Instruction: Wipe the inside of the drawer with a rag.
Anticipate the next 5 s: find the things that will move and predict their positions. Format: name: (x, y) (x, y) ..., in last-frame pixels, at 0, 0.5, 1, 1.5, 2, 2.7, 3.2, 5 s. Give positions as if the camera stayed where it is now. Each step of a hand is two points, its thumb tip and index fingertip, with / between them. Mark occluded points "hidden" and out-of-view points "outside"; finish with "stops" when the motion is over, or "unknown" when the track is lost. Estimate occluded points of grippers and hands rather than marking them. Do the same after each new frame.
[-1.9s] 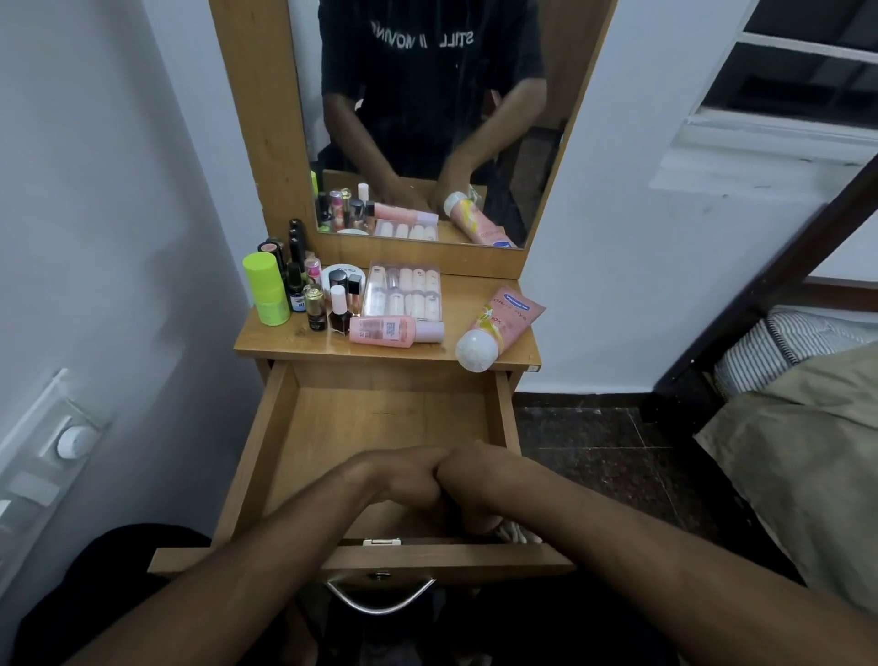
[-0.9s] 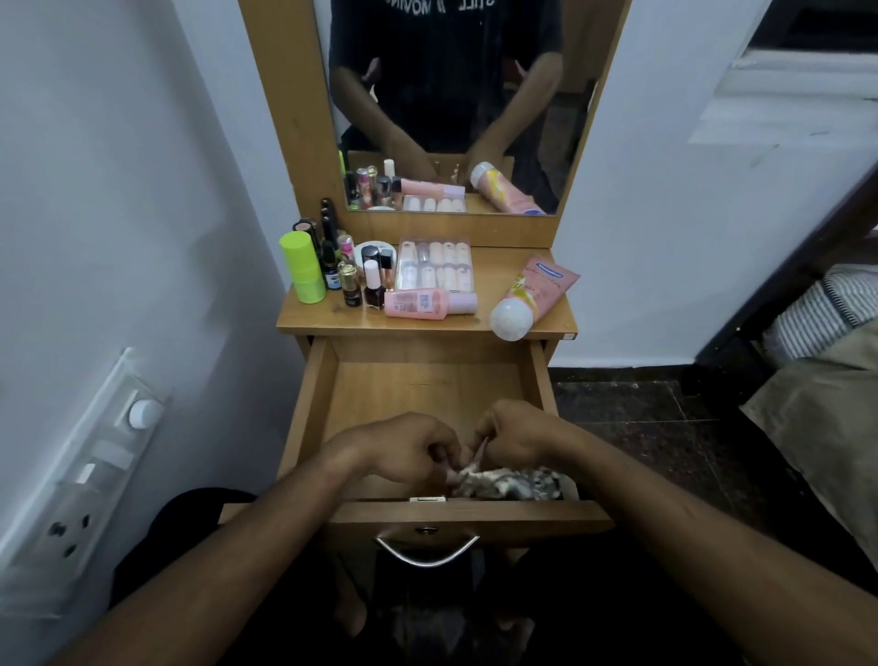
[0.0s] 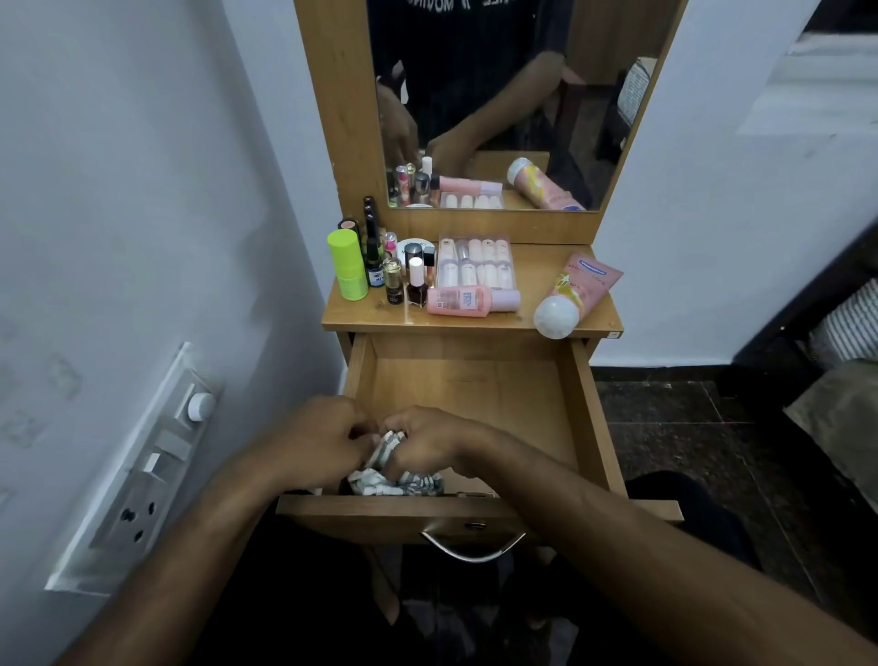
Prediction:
green and white checkered rag: (388, 474) (376, 465) (365, 455) (372, 359) (371, 347) (531, 354) (539, 356) (332, 378)
left hand: (376, 437)/(372, 454) (353, 425)/(365, 427) (344, 416)/(371, 397) (359, 392)/(361, 367) (395, 388)/(400, 374) (530, 380)/(526, 346) (526, 387)/(522, 344) unknown
right hand: (385, 481)/(372, 458) (374, 449)/(368, 448) (352, 470)/(357, 449) (361, 348)/(373, 350) (364, 355)/(369, 345) (534, 342)/(531, 353) (544, 345)/(536, 356) (326, 385)/(340, 362)

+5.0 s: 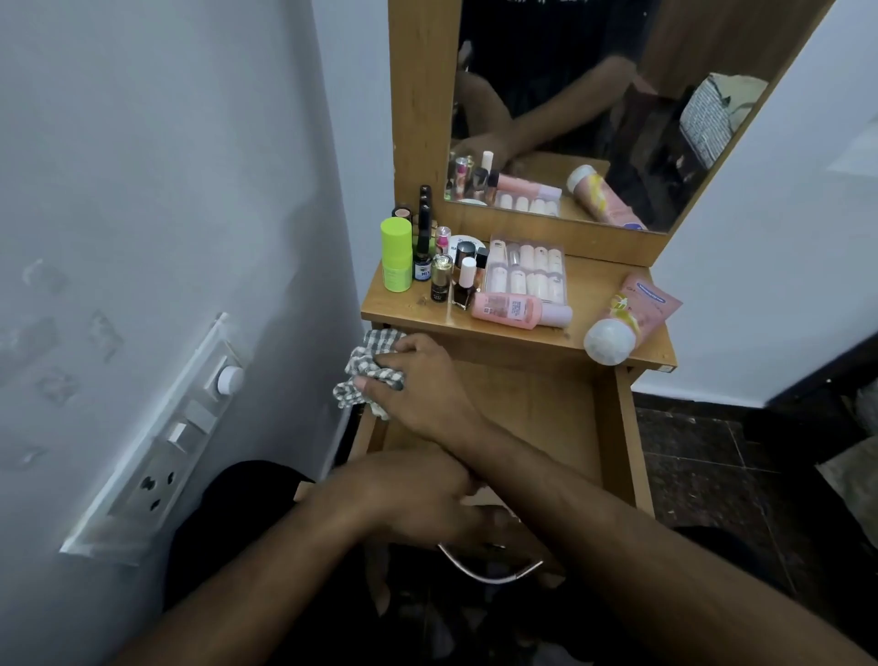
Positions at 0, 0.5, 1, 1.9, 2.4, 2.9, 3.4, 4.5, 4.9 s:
green and white checkered rag: (365, 371) (365, 462) (426, 495) (665, 514) (633, 460) (591, 387) (576, 388) (387, 354) (469, 364)
right hand: (359, 378)/(374, 355) (360, 439)/(386, 463) (413, 510)/(420, 494) (669, 537)/(643, 511) (637, 497)/(615, 451) (607, 410)/(604, 361) (602, 412)/(601, 373) (434, 389)/(404, 335) (493, 385)/(486, 352)

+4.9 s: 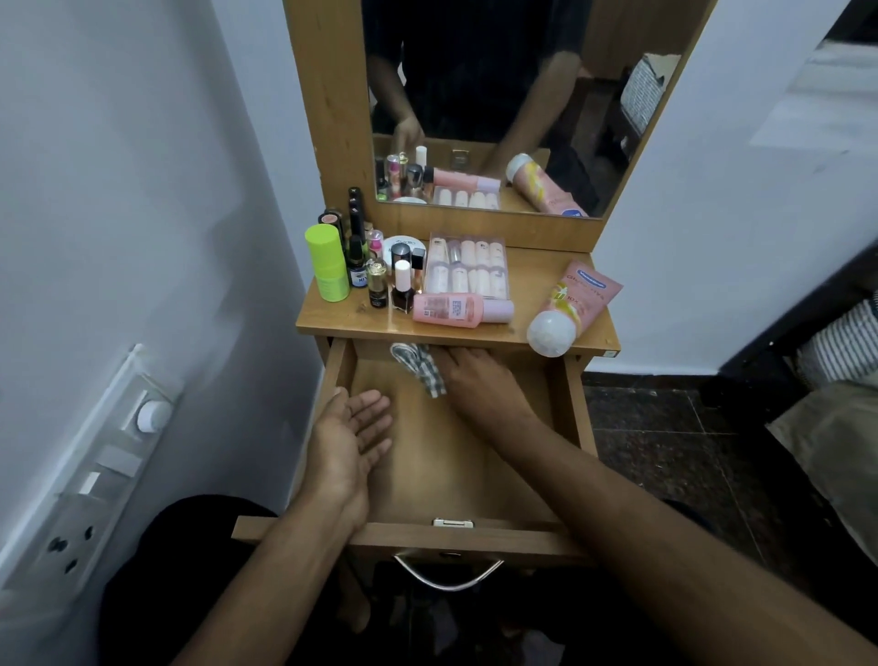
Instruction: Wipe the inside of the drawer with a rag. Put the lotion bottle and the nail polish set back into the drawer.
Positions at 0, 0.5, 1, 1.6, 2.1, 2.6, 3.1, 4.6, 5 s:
green and white checkered rag: (418, 368) (512, 371) (523, 407) (660, 375) (652, 311) (583, 277) (583, 275) (593, 292) (593, 292)
pink Vaseline lotion tube: (572, 306) (572, 306) (572, 306) (582, 302) (552, 280) (538, 262) (537, 264) (561, 305) (558, 462)
left hand: (342, 389)/(384, 393) (348, 389)/(389, 397) (369, 393)/(404, 400) (574, 339)/(572, 311) (580, 313)/(565, 292) (563, 310)/(553, 292) (575, 302)/(556, 294) (531, 352)/(515, 317) (527, 498)/(498, 427)
right hand: (444, 387)/(435, 354) (545, 375)/(536, 343) (552, 423)/(530, 383) (688, 403)/(674, 369) (685, 334)/(666, 294) (598, 319)/(578, 285) (573, 309)/(567, 284) (569, 370)/(584, 308) (546, 531)/(541, 445)

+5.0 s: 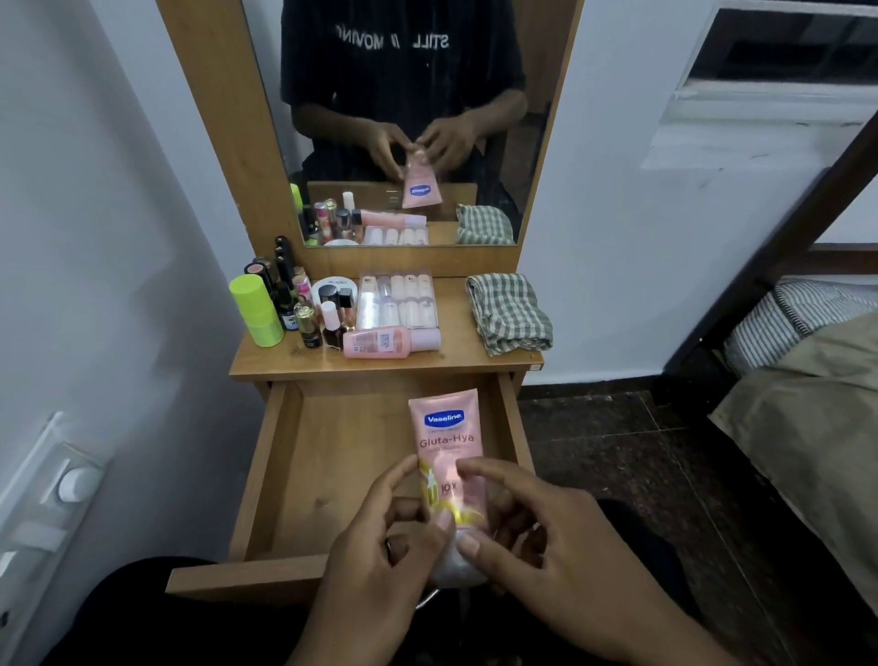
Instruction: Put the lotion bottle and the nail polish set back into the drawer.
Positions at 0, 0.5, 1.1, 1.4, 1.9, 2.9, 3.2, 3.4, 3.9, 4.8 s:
pink Vaseline lotion tube: (451, 474) (469, 445) (473, 429) (470, 428) (460, 467) stops
small pink bottle with lilac cap: (390, 342) (390, 342) (390, 342) (390, 342) (389, 342) (427, 433) (434, 498) (429, 513) (428, 520) (433, 513)
left hand: (450, 513)/(422, 448) (461, 452)/(452, 428) (469, 460)/(460, 430) (469, 457)/(459, 432) (428, 406)/(427, 396) (381, 432)/(384, 400) (394, 502)/(397, 480) (392, 520)/(398, 498) (389, 527)/(395, 512) (383, 370)/(372, 343)
right hand: (462, 542)/(455, 460) (453, 479)/(461, 412) (467, 478)/(471, 467) (467, 471)/(472, 453) (424, 341)/(426, 310) (477, 449)/(472, 426) (479, 509)/(473, 485) (472, 513)/(469, 492) (466, 516)/(457, 493) (414, 350)/(419, 316)

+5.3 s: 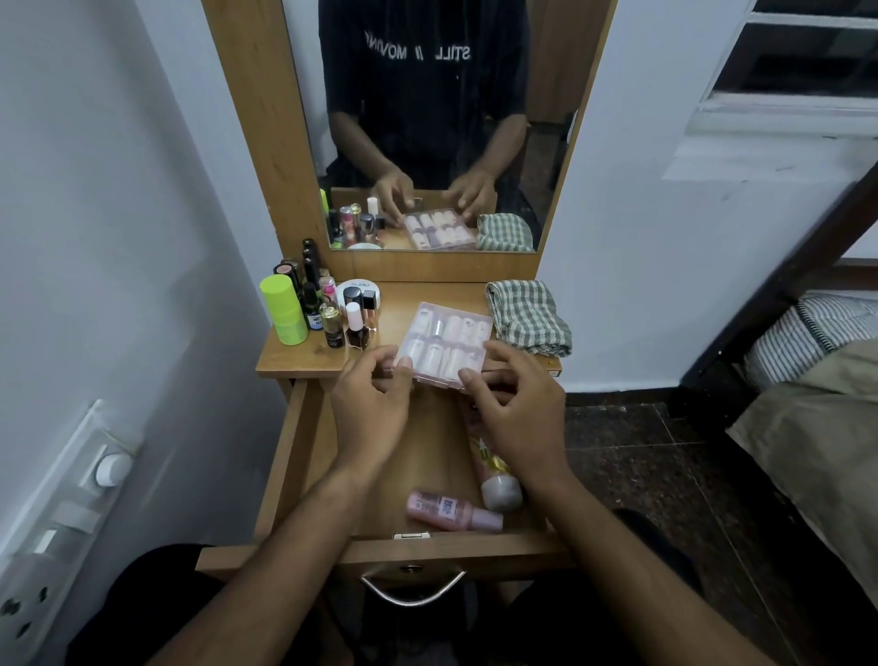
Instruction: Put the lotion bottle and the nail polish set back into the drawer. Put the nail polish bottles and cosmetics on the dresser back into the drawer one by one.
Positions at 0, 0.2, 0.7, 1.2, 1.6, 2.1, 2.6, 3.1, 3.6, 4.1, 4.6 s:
small pink bottle with lilac cap: (453, 512) (453, 512) (453, 512) (453, 512) (453, 512) (453, 512) (421, 521) (434, 522) (449, 523) stops
clear box of artificial nails: (443, 345) (446, 349) (435, 423) (418, 441) (425, 422) (421, 425) (421, 428) (419, 429) (391, 437) stops
left hand: (401, 357)/(398, 346) (403, 370)/(399, 362) (395, 459)/(386, 424) (385, 462)/(384, 437) (396, 450)/(394, 417) (400, 447)/(389, 414) (401, 451)/(396, 424) (402, 444)/(397, 420) (374, 408)/(372, 399) (344, 385)/(342, 372) (324, 326)/(322, 297)
right hand: (467, 372)/(483, 345) (469, 373)/(489, 342) (469, 460)/(486, 412) (444, 465)/(447, 426) (447, 445)/(445, 419) (437, 469)/(432, 440) (417, 516)/(405, 508) (428, 519)/(414, 519) (395, 392)/(396, 380) (339, 310)/(340, 294) (357, 331)/(360, 311)

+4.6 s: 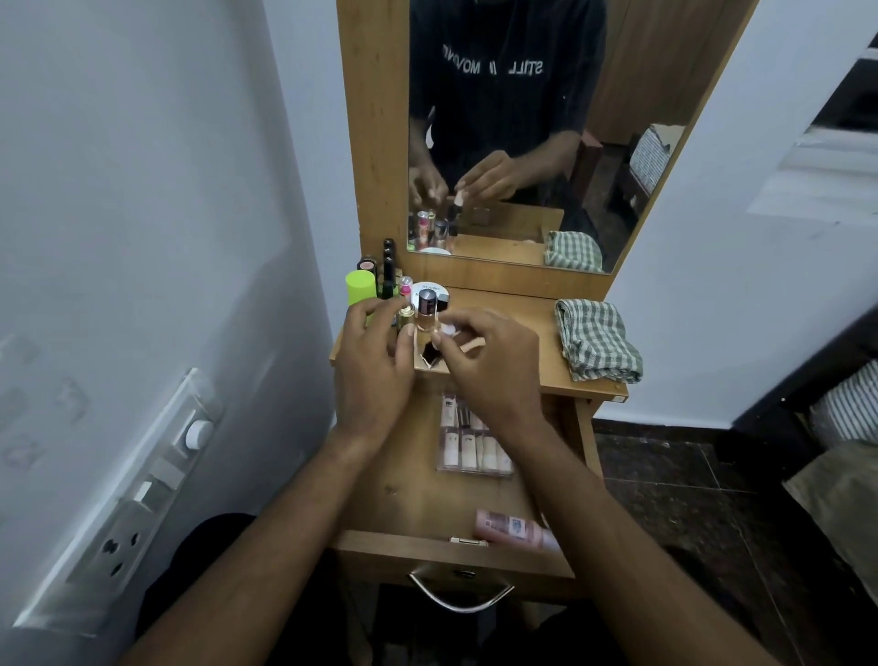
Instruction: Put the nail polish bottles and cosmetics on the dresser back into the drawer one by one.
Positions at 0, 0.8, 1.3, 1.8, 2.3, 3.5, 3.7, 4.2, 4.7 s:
dark nail polish with white cap: (438, 345) (437, 425) (383, 396) (383, 389) (387, 386) (387, 386) hidden hidden hidden
nail polish with gold cap: (405, 323) (380, 334) (354, 376) (360, 385) (369, 395) (373, 397) hidden hidden hidden
nail polish with wide dark cap: (427, 309) (427, 309) (427, 309) (427, 309) (427, 309) (427, 309) (427, 309) (436, 309) (444, 310)
slim peach bottle with black cap: (442, 308) (442, 308) (442, 308) (442, 308) (442, 308) (442, 308) (442, 308) (442, 314) (465, 312)
left hand: (405, 324)/(405, 296) (395, 339)/(385, 314) (368, 382)/(355, 358) (375, 395)/(361, 373) (387, 404)/(378, 385) (392, 403)/(380, 391) (388, 369)/(389, 372) (430, 316)/(440, 285) (443, 311)/(445, 301)
right hand: (438, 333)/(442, 315) (437, 415)/(435, 396) (384, 387)/(381, 389) (385, 394)/(384, 389) (406, 390)/(410, 393) (443, 351)/(442, 368) (459, 312)/(466, 301) (440, 313)/(441, 283) (464, 309)/(469, 287)

